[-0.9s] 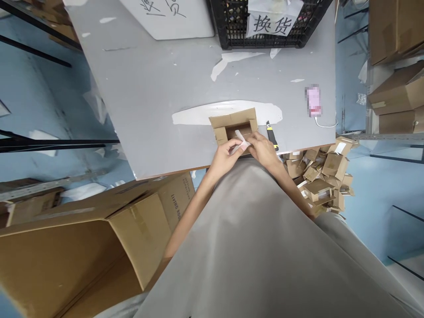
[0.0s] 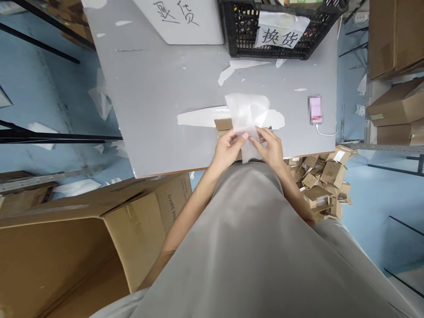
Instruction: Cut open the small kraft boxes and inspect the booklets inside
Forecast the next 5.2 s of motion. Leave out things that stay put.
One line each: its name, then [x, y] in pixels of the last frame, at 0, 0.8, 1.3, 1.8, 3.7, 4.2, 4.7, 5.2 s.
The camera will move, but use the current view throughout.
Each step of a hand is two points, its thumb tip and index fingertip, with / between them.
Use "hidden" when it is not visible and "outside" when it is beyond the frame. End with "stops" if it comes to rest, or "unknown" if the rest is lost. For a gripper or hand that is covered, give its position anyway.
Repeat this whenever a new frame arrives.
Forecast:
small kraft cardboard box: [227, 129] [238, 138] [223, 140] [221, 141] [220, 142] [215, 155] stops
white translucent foam pouch: [247, 122] [285, 123] stops
peach booklet with colorful cover: hidden [240, 139] [240, 139] [228, 141] [228, 143] [214, 118] [108, 8] hidden
left hand: [247, 133]/[248, 130] [225, 151]/[230, 146] [197, 155]/[204, 145] [234, 147]/[235, 140] [224, 144]/[223, 145] [197, 132]/[204, 131] [109, 90]/[151, 104] [113, 99]/[127, 90]
right hand: [250, 137]/[249, 125] [244, 141]/[256, 123] [248, 142]/[245, 130] [245, 143]/[242, 138] [245, 143]/[242, 140] [237, 134]/[233, 129] [133, 15]/[171, 61] unknown

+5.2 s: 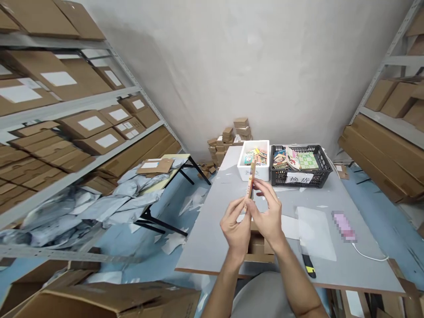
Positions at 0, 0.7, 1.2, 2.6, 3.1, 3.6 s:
left hand: [250, 203]/[250, 202] [248, 201]/[252, 205] [256, 209]/[257, 198] [249, 201]/[250, 195] [240, 195]/[244, 198] [254, 204]/[255, 194]
right hand: [249, 197]/[249, 183] [268, 186]/[266, 180] [265, 190]/[255, 189] [249, 195]/[250, 186] [261, 189]/[256, 185] [250, 194]/[250, 186]

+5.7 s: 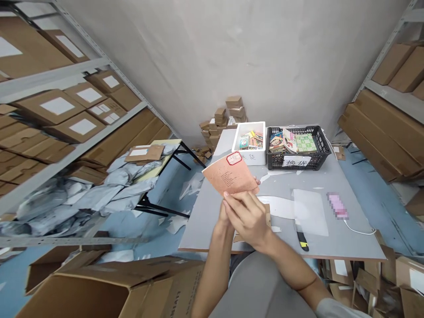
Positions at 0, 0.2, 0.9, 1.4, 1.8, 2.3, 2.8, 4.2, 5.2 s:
white translucent foam pouch: [309, 211] [309, 211] [309, 211] [309, 211] [309, 211] [309, 211] [309, 211] [310, 203] [267, 191]
peach booklet with colorful cover: [230, 178] [230, 178] [249, 193] [248, 178] [247, 183] [247, 173] [256, 176] [241, 140] [241, 140]
right hand: [228, 203]/[218, 194] [226, 204]/[216, 195] [258, 183]/[256, 181] [261, 179]/[259, 179] [257, 181]/[257, 182] [251, 179]/[247, 178] [247, 179]/[243, 180] [284, 189]/[288, 189] [280, 206]/[277, 205]

